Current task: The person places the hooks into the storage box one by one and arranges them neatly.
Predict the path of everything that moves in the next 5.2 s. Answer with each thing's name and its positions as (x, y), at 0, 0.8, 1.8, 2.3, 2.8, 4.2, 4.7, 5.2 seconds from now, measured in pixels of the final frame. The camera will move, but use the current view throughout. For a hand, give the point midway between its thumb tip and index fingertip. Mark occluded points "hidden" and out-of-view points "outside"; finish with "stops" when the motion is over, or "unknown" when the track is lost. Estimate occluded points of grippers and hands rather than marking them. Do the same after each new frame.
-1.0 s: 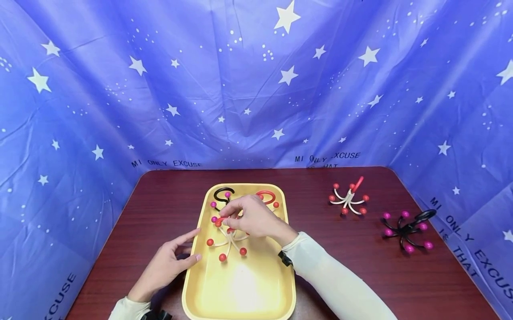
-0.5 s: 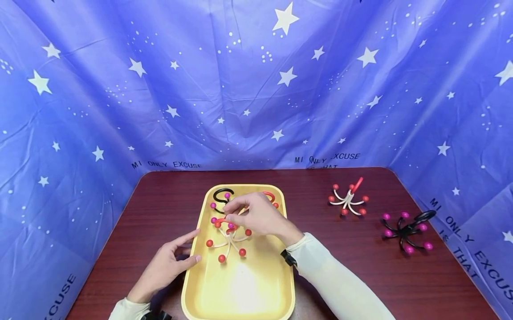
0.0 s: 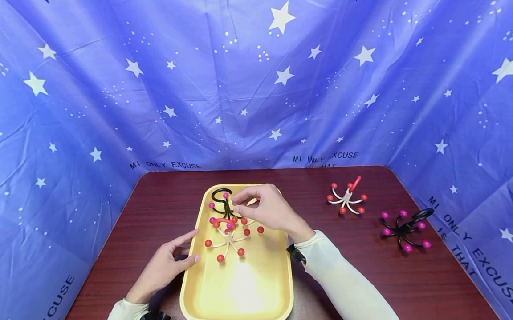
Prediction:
right hand: (236, 207) (264, 193) (311, 174) (327, 169) (347, 165) (362, 177) stops

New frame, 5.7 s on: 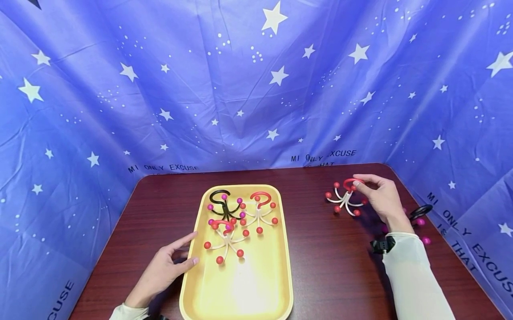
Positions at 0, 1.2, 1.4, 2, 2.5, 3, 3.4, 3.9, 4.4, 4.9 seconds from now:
white hook with red top and red balls: (345, 198) (344, 196) (343, 196) (335, 196) (327, 198) (317, 203) (307, 210) (291, 217) (277, 224) (267, 231)
right hand: (360, 179) (358, 174) (357, 174) (349, 172) (340, 174) (329, 178) (319, 184) (300, 192) (285, 200) (271, 208)

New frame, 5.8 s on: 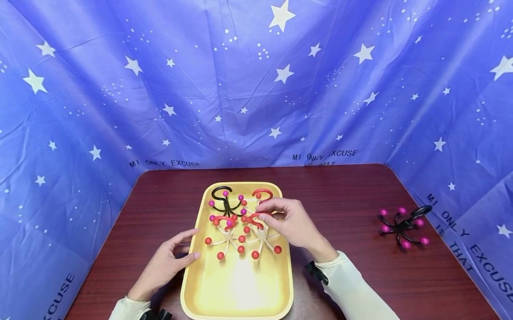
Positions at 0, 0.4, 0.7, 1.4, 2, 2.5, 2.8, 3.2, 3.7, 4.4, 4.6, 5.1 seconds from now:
right hand: (261, 215) (259, 219) (260, 219) (257, 221) (260, 223) (261, 221) (266, 216) (275, 208) (291, 199) (318, 188) (326, 184) (350, 183)

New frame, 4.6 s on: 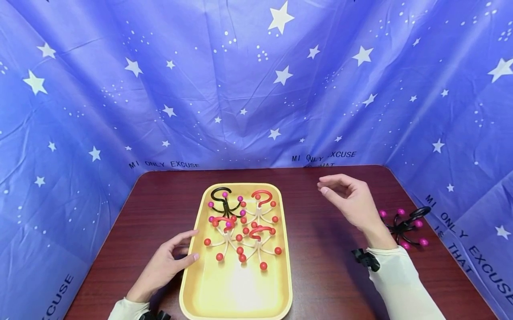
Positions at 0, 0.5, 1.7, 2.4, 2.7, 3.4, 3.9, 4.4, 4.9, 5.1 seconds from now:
black hook with magenta balls: (402, 227) (402, 227) (402, 227) (402, 227) (402, 227) (400, 225) (399, 226) (397, 225) (394, 222) (392, 220)
right hand: (325, 185) (349, 184) (398, 188) (426, 196) (428, 199) (424, 205) (423, 207) (423, 205) (422, 201) (419, 199)

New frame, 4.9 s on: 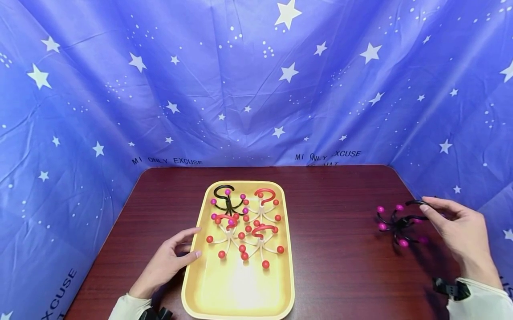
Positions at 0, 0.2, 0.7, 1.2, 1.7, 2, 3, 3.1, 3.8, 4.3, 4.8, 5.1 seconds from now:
black hook with magenta balls: (402, 225) (399, 223) (393, 218) (382, 216) (364, 217) (353, 219) (312, 229) (306, 232) (284, 242) (269, 252) (248, 267) (238, 270)
right hand: (428, 202) (426, 201) (419, 195) (410, 192) (389, 192) (377, 194) (326, 206) (320, 209) (293, 221) (274, 231) (247, 246) (237, 251)

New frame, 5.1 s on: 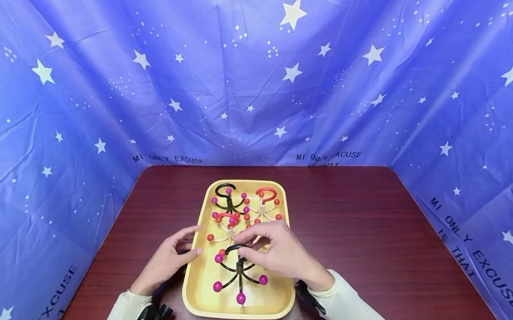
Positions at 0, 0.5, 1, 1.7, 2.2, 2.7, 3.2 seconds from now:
black hook with magenta balls: (240, 268) (227, 273) (224, 276) stops
left hand: (205, 241) (205, 240) (205, 241) (206, 242) (206, 241) (206, 236) (202, 220)
right hand: (240, 250) (224, 255) (219, 261) (221, 259) (225, 253) (263, 225) (314, 213)

